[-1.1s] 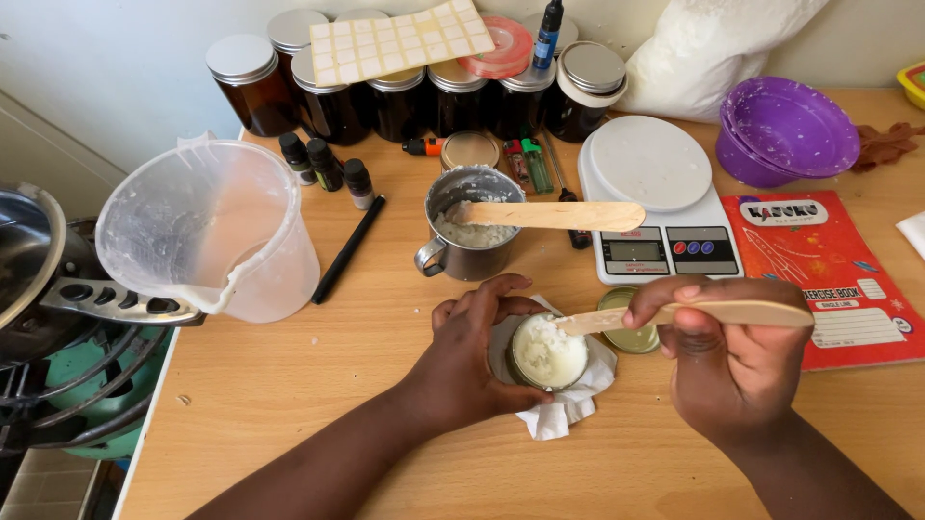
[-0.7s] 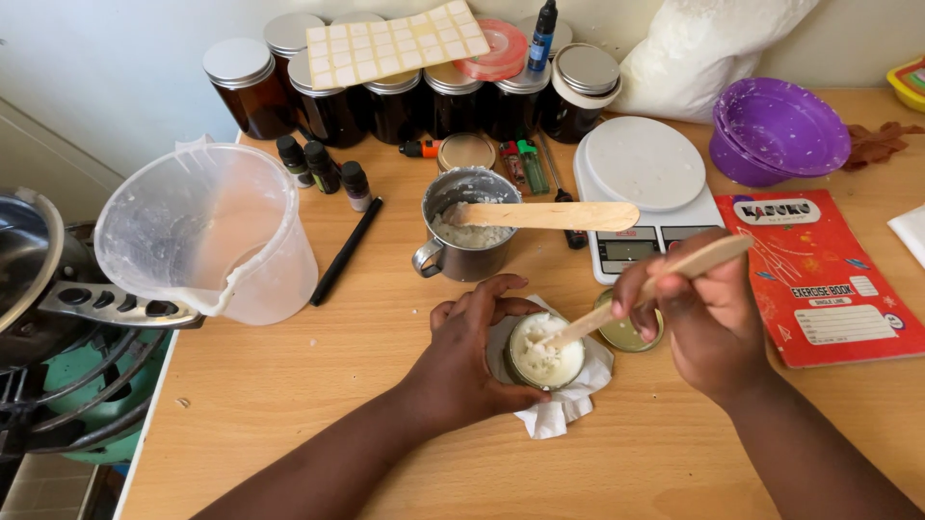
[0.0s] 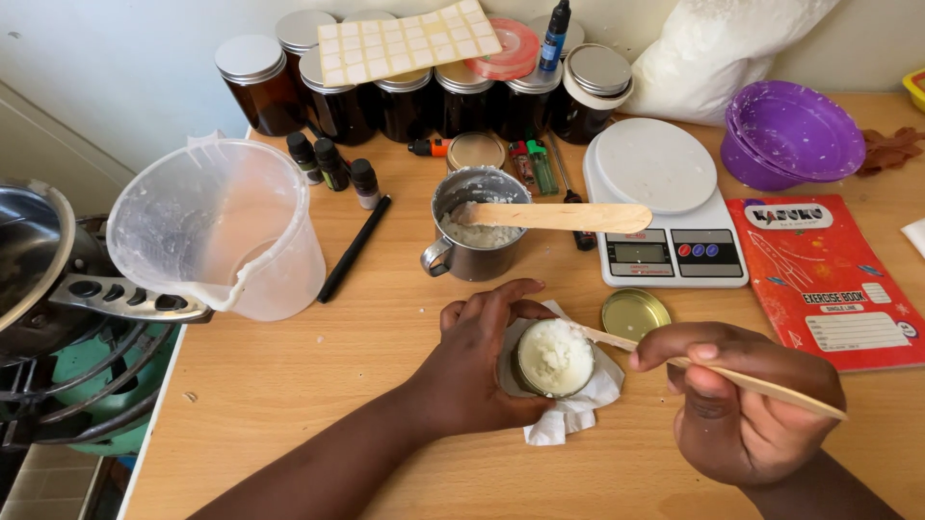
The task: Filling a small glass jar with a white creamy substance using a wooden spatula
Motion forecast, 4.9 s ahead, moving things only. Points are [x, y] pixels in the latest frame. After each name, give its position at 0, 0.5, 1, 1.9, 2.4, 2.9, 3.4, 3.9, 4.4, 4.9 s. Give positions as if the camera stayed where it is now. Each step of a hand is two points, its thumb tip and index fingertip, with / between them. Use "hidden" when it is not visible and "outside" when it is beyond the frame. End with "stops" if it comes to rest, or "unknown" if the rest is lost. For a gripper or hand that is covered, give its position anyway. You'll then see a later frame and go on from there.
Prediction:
wooden spatula: [708, 370] [730, 331] [705, 333] [646, 283] [702, 322] [717, 306] [681, 295] [656, 285] [639, 292] [696, 268]
right hand: [700, 370]/[703, 346] [732, 328]/[740, 316] [709, 335]/[714, 318] [668, 264]/[654, 254] [703, 315]/[680, 327] [717, 293]/[717, 282] [694, 274]/[689, 272] [672, 249]/[678, 247] [669, 250]/[667, 253] [745, 226]/[743, 214]

